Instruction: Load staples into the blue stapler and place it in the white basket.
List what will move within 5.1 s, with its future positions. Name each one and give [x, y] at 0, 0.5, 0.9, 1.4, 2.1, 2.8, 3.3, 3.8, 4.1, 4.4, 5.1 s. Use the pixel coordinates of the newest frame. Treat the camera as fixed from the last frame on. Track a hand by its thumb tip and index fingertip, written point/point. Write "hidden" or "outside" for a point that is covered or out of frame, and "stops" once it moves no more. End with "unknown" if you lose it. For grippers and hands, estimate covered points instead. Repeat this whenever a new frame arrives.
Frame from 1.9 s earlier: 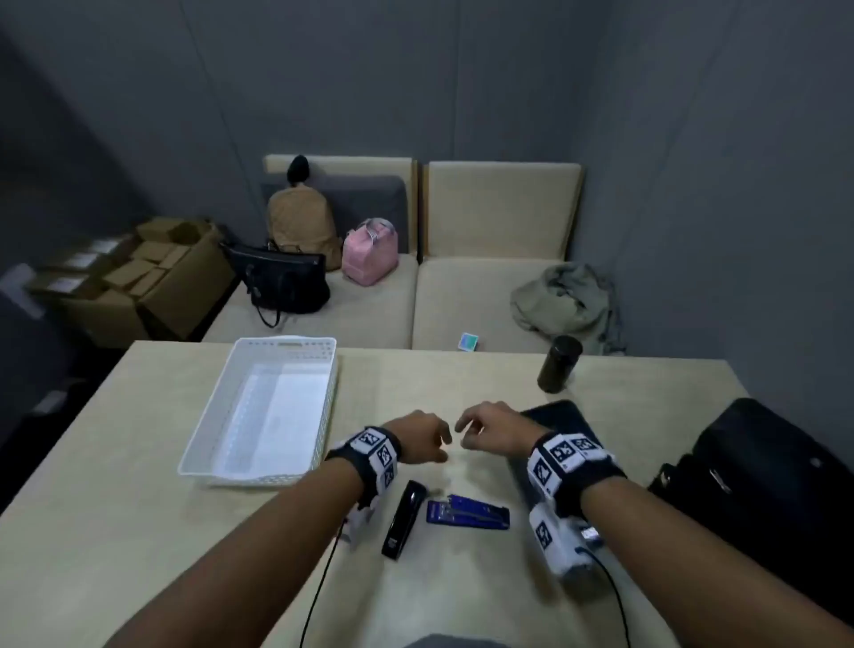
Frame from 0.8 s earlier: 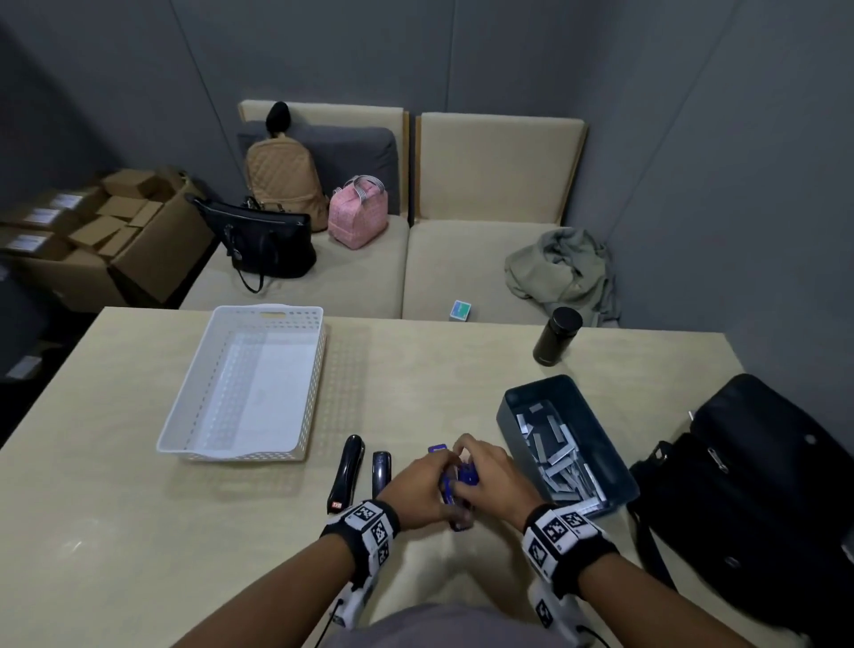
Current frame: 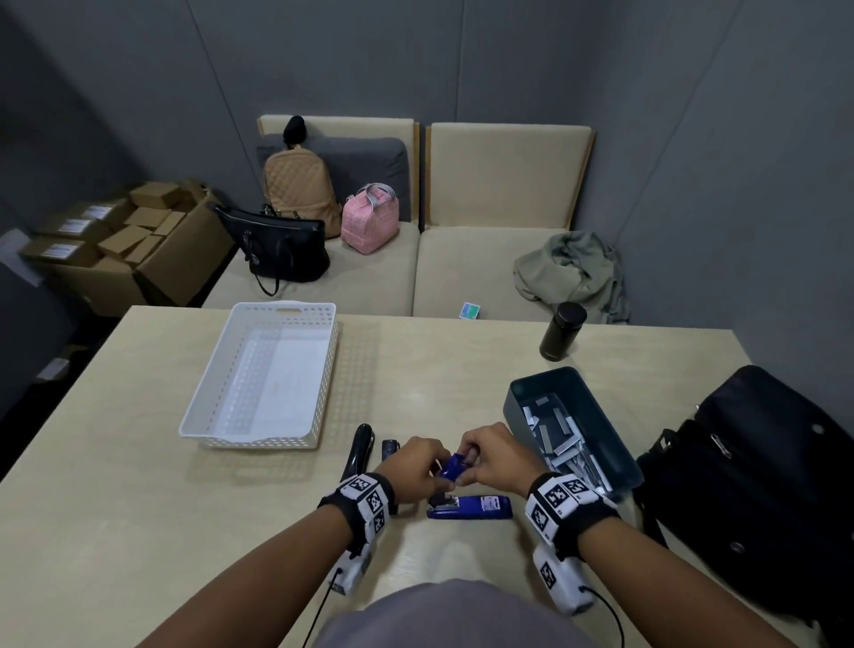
blue stapler: [462, 497] [460, 494] [475, 497] [487, 496] [485, 496] [483, 498] [483, 502] [483, 503] [480, 508] [473, 530] [478, 533]
strip of staples: hidden hidden hidden hidden hidden hidden hidden [536, 404] [493, 443] [478, 478] [484, 488]
left hand: [454, 484]/[447, 474] [408, 500]/[401, 485] [461, 499]/[462, 477] [471, 493]/[469, 490] [461, 499]/[468, 494] [456, 498]/[466, 491] [455, 503]/[466, 495] [454, 503]/[465, 494] [453, 532]/[463, 497] [437, 533]/[460, 511] [493, 525]/[461, 520]
right hand: [458, 488]/[461, 467] [504, 491]/[502, 483] [493, 511]/[486, 474] [579, 442]/[562, 440] [557, 441]/[553, 428] [568, 424]/[561, 413] [586, 449]/[577, 449] [541, 394]/[524, 391] [486, 454]/[488, 442] [478, 494]/[475, 479] [501, 544]/[504, 525]

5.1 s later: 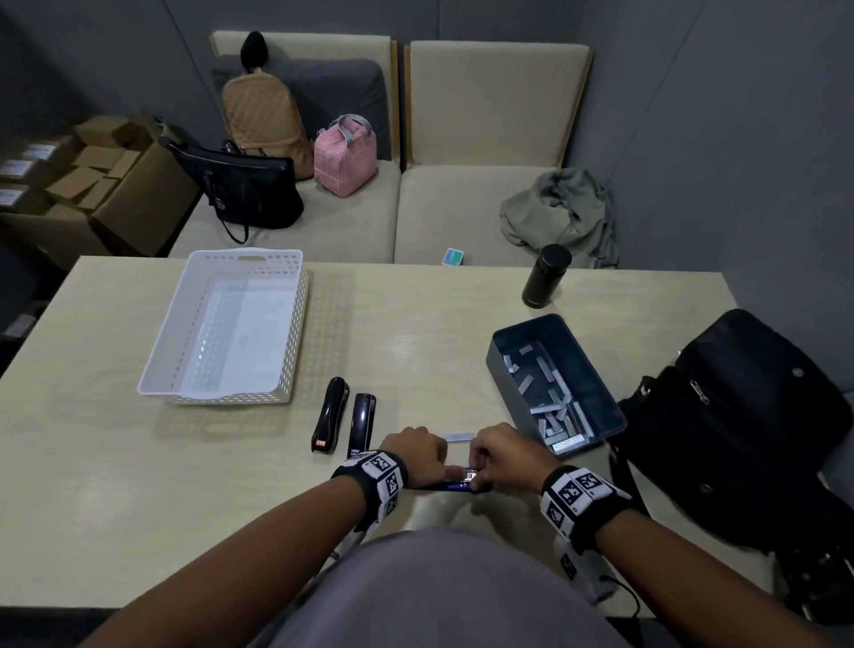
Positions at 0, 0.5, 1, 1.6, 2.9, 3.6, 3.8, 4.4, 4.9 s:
blue stapler: [451, 482] [452, 479] [449, 480] [446, 480] [438, 479] [438, 481] [438, 479] [435, 475] [446, 462]
strip of staples: [459, 437] [459, 437] [455, 438] [449, 449] [444, 474] [446, 474] [446, 474] hidden hidden
left hand: [467, 473]/[437, 468] [443, 478]/[431, 469] [428, 477]/[423, 475] [428, 475]/[423, 473] [430, 477]/[421, 475] [430, 476]/[421, 474] [429, 475]/[420, 473] [392, 485]/[402, 464] [424, 445]/[424, 434]
right hand: [475, 491]/[478, 473] [473, 486]/[482, 477] [465, 453]/[471, 447] [452, 452]/[458, 449] [463, 476]/[464, 477] [459, 480]/[451, 458] [458, 481]/[451, 463] [468, 471]/[462, 455] [454, 489]/[444, 435]

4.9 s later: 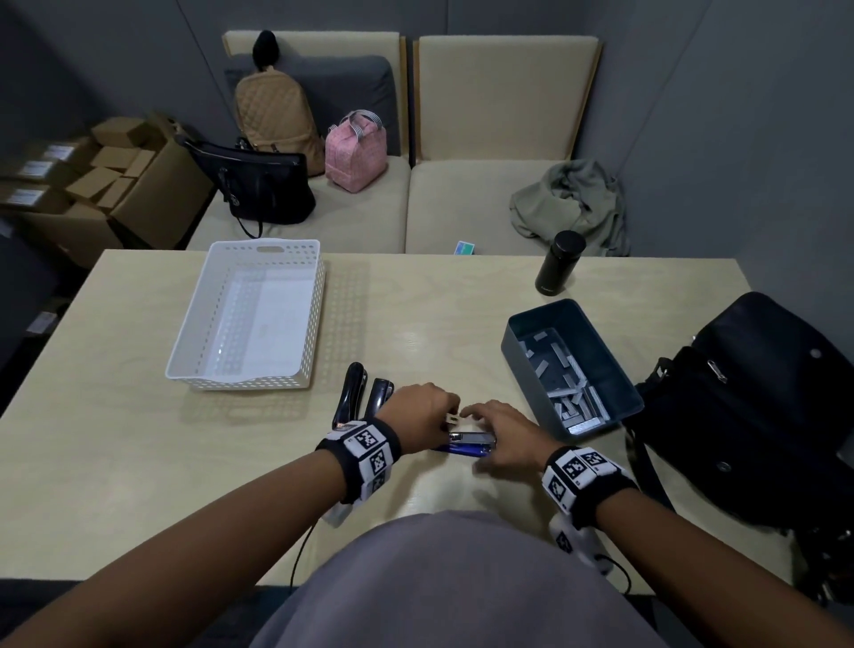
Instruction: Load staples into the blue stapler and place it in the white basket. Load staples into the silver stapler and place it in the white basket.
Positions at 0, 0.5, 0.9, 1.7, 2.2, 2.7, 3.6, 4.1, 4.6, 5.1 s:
blue stapler: [464, 442] [471, 449] [395, 363] [288, 295] [302, 265] [304, 292] stops
dark silver stapler: [379, 398] [379, 398] [379, 398] [379, 398] [379, 398] [406, 426] [447, 438] [450, 440] [469, 438] [452, 444]
left hand: [443, 425]/[443, 415] [428, 424]/[443, 415] [386, 329]/[400, 369] [275, 280]/[287, 289] [294, 258]/[298, 265] [395, 425]/[393, 411] [416, 441]/[418, 427] [413, 446]/[427, 423] [441, 435]/[449, 432] [439, 432]/[449, 432]
right hand: [474, 468]/[462, 417] [456, 446]/[461, 427] [382, 342]/[368, 367] [355, 358]/[343, 349] [367, 358]/[361, 352] [399, 429]/[409, 417] [480, 444]/[480, 432] [483, 440]/[477, 428] [546, 342]/[539, 342] [570, 397]/[565, 394]

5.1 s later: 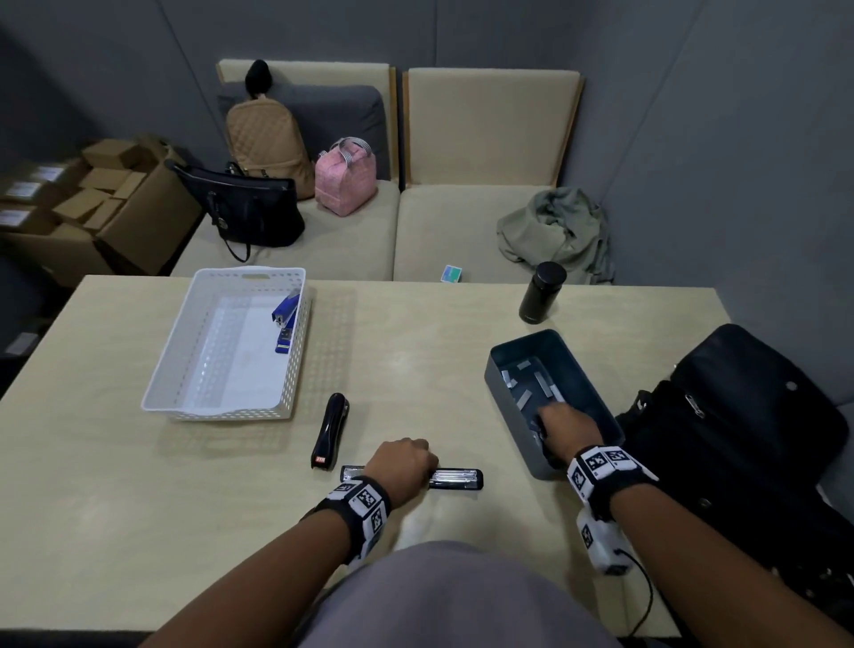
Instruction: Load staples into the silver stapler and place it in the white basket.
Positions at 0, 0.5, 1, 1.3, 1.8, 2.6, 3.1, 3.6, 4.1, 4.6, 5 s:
strip of staples: hidden [487, 353] [450, 463] [440, 474] [440, 475] [441, 476] [450, 465] [459, 432] [447, 468] [452, 474] [451, 474]
right hand: [552, 430]/[547, 426] [484, 362]/[479, 345] [452, 467]/[448, 457] [445, 473]/[446, 464] [449, 478]/[448, 465] [448, 478]/[448, 475] [461, 464]/[458, 466] [458, 446]/[466, 439] [452, 477]/[453, 471] [457, 477]/[455, 474] [463, 478]/[456, 474]

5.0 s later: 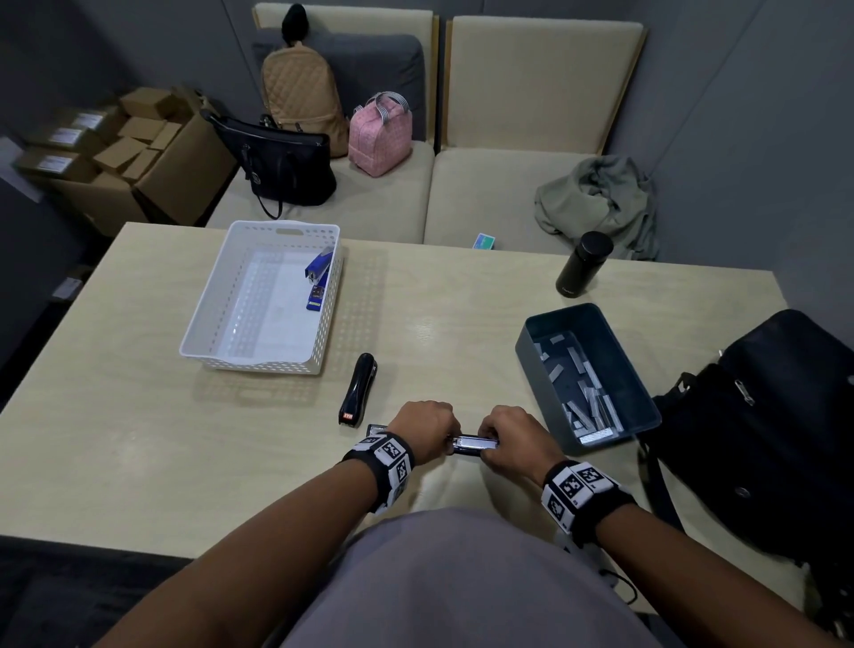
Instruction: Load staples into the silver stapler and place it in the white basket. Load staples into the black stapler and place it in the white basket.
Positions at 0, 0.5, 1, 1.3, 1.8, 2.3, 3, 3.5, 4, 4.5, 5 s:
dark silver stapler: [462, 444] [456, 439] [477, 446] [463, 423] [336, 313] [290, 284] [304, 272] stops
black stapler: [356, 389] [356, 389] [356, 389] [356, 389] [356, 389] [356, 389] [356, 389] [426, 415] [468, 424] [449, 427] [418, 422]
left hand: [446, 440]/[454, 436] [419, 426]/[436, 408] [450, 442]/[458, 427] [442, 413]/[454, 397] [332, 301]/[330, 295] [285, 273]/[286, 283] [334, 274]/[344, 271] [423, 415]/[437, 399] [454, 417]/[451, 404] [423, 407]/[416, 402] [478, 426]/[458, 419]
right hand: [489, 445]/[482, 441] [493, 449]/[486, 439] [511, 449]/[491, 409] [452, 433]/[453, 427] [335, 365]/[350, 341] [354, 385]/[360, 368] [404, 407]/[404, 399] [474, 420]/[459, 408] [492, 431]/[484, 418] [492, 443]/[485, 426] [482, 432]/[488, 430]

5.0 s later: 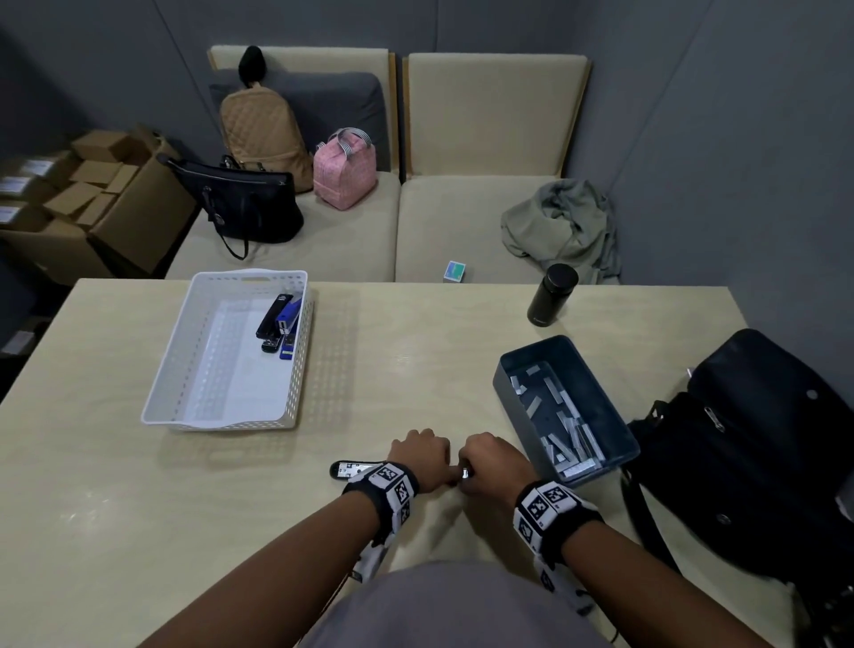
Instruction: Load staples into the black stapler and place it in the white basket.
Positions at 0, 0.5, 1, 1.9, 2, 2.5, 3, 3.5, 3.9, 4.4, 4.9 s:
black stapler: [400, 470] [436, 475] [417, 468] [406, 476] [405, 476] [402, 477] [397, 482] [420, 479] [415, 480] stops
strip of staples: hidden hidden hidden hidden hidden [443, 426] [458, 449] [442, 452] [430, 453] [430, 475] [425, 478]
left hand: [462, 470]/[441, 463] [424, 476]/[399, 463] [421, 469]/[400, 472] [424, 469]/[402, 474] [423, 469]/[402, 474] [417, 465]/[363, 457] [400, 478]/[392, 463] [411, 481]/[409, 478] [401, 474]/[405, 481] [397, 470]/[400, 482] [398, 469]/[398, 480]
right hand: [466, 476]/[472, 473] [464, 473]/[466, 470] [467, 447]/[456, 436] [557, 435]/[563, 428] [551, 418]/[564, 421] [445, 426]/[431, 430] [461, 447]/[448, 446] [447, 457]/[436, 451] [433, 456]/[422, 450] [431, 480]/[426, 471] [430, 478]/[428, 470]

